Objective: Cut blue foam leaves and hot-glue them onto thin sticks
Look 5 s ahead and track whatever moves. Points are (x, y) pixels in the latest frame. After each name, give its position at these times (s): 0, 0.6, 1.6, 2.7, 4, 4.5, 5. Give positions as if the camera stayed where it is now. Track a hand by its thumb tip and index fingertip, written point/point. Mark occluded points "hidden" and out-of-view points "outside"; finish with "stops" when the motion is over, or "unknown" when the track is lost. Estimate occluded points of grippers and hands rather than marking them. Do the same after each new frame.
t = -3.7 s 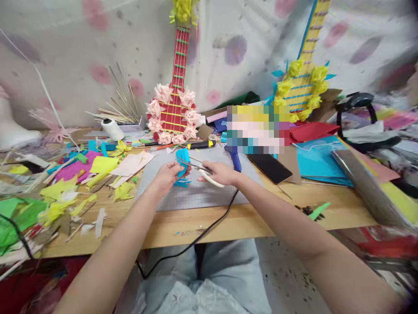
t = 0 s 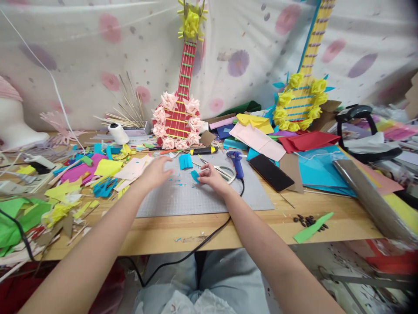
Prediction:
blue foam leaf: (195, 176) (208, 163) (193, 175) (190, 168) (181, 165) (175, 165) (170, 166)
left hand: (172, 170)/(174, 162) (209, 180)/(204, 169) (182, 170)/(182, 161) (185, 172)/(182, 169) (183, 174)/(174, 168) unknown
right hand: (198, 179)/(202, 170) (209, 166)/(214, 162) (197, 177)/(196, 168) (195, 174)/(195, 161) (185, 174)/(187, 166) (200, 168)/(202, 163) (201, 171)/(201, 165)

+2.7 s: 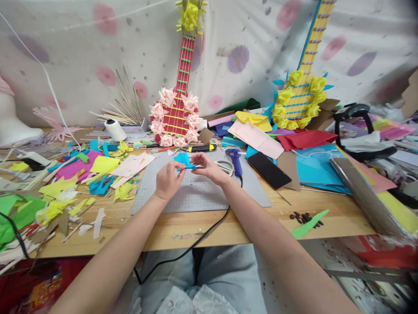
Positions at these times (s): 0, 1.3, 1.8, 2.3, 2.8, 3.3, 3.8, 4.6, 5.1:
blue foam leaf: (188, 166) (180, 162) (173, 163) (168, 164) stops
blue foam strip: hidden hidden hidden hidden hidden (184, 160) (188, 154) (201, 154) (204, 151)
blue foam strip: hidden hidden hidden hidden hidden hidden hidden (184, 157) (175, 152)
right hand: (193, 172)/(193, 159) (183, 172)/(186, 163) (199, 166)/(200, 161) (199, 168)/(199, 163) (195, 167)/(196, 166) (181, 168)/(184, 171) (192, 161)/(196, 164) (205, 161)/(209, 164) (206, 159)/(209, 163)

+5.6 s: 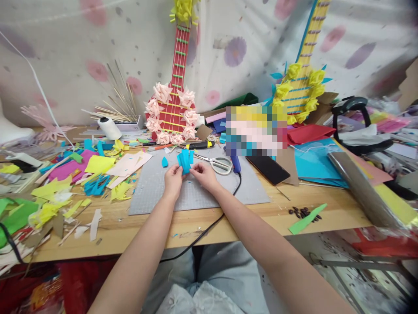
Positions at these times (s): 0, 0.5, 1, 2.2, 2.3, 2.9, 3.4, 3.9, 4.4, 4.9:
blue foam strip: (186, 160) (185, 160) (184, 160) (169, 164) (169, 163) (170, 164) (177, 163) (177, 162) (183, 160) (202, 153)
left hand: (183, 166)/(185, 165) (187, 166)/(185, 165) (186, 167)/(182, 165) (171, 164)/(170, 164) (171, 163)/(170, 164) (173, 164)/(171, 165) (178, 166)/(178, 165) (180, 165)/(178, 165) (184, 163)/(181, 162) (190, 153)/(184, 152)
right hand: (190, 170)/(192, 172) (188, 173)/(190, 175) (185, 171)/(188, 173) (190, 160)/(193, 161) (190, 159)/(193, 160) (198, 151)/(200, 153) (180, 169)/(183, 172) (180, 169)/(184, 173) (184, 168)/(189, 167) (201, 158)/(206, 159)

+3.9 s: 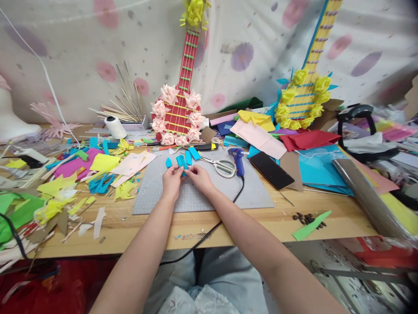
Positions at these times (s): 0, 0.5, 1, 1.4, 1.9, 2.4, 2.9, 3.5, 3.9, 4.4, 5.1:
blue foam strip: (182, 163) (188, 161) (207, 155) (206, 155) (207, 154) (202, 158) (200, 157) (187, 163) (186, 164) (183, 165) (179, 161)
small stack of blue foam pieces: (192, 155) (192, 155) (195, 153) (190, 156) (185, 153) (162, 146) (139, 138) stops
left hand: (185, 166)/(183, 166) (189, 164)/(186, 163) (194, 154)/(188, 153) (190, 158)/(186, 155) (186, 156)/(184, 152) unknown
right hand: (185, 170)/(188, 174) (189, 169)/(193, 168) (206, 160)/(211, 161) (206, 160)/(211, 161) (206, 160)/(211, 161) (203, 163)/(207, 164) (199, 163)/(204, 164) (190, 171)/(193, 171) (190, 171)/(193, 172) (217, 167)/(214, 163) (219, 170)/(222, 163)

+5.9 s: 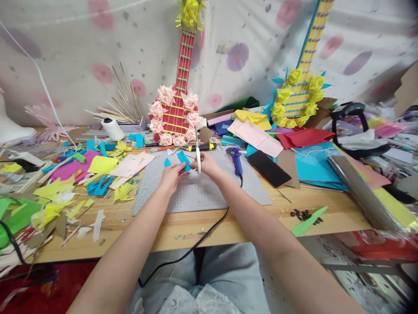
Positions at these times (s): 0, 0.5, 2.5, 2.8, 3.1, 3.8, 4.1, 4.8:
white-handled scissors: (198, 154) (198, 159) (199, 163) (199, 166) (197, 167) (203, 169) stops
blue foam strip: (184, 160) (184, 165) (169, 153) (172, 152) (173, 155) (178, 154) stops
left hand: (187, 163)/(186, 165) (188, 167)/(185, 170) (173, 155)/(171, 155) (177, 154)/(175, 154) (177, 156)/(176, 156) (182, 156)/(180, 156) stops
right hand: (186, 165)/(195, 160) (187, 169)/(196, 164) (192, 169)/(197, 169) (191, 169)/(197, 172) (192, 169)/(198, 176) (198, 170)/(200, 178) stops

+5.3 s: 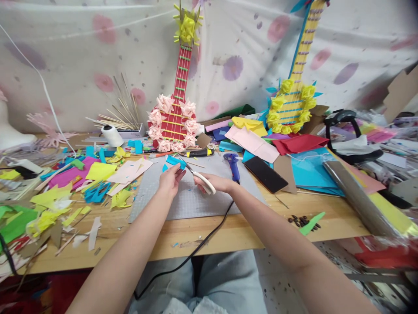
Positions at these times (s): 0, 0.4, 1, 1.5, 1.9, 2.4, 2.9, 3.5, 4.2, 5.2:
white-handled scissors: (199, 177) (198, 175) (199, 175) (202, 176) (203, 177) (201, 177) (202, 177) (196, 172) (202, 160) (199, 175)
blue foam strip: (176, 162) (176, 162) (176, 162) (177, 162) (178, 164) (181, 165) (181, 167) (183, 163) (186, 165) (172, 159)
left hand: (180, 165)/(178, 165) (180, 164)/(178, 165) (180, 164)/(179, 164) (181, 164)/(180, 165) (182, 166)/(182, 166) (184, 169)/(183, 169) (184, 171)/(183, 171) (189, 169)/(188, 169) (185, 169)/(188, 169) (176, 159)/(174, 160)
right hand: (193, 180)/(198, 186) (192, 179)/(198, 184) (194, 182)/(201, 184) (197, 183)/(204, 184) (200, 185)/(207, 187) (197, 184)/(204, 186) (200, 185)/(207, 187) (190, 167)/(190, 171) (193, 168)/(199, 164) (194, 182)/(201, 183)

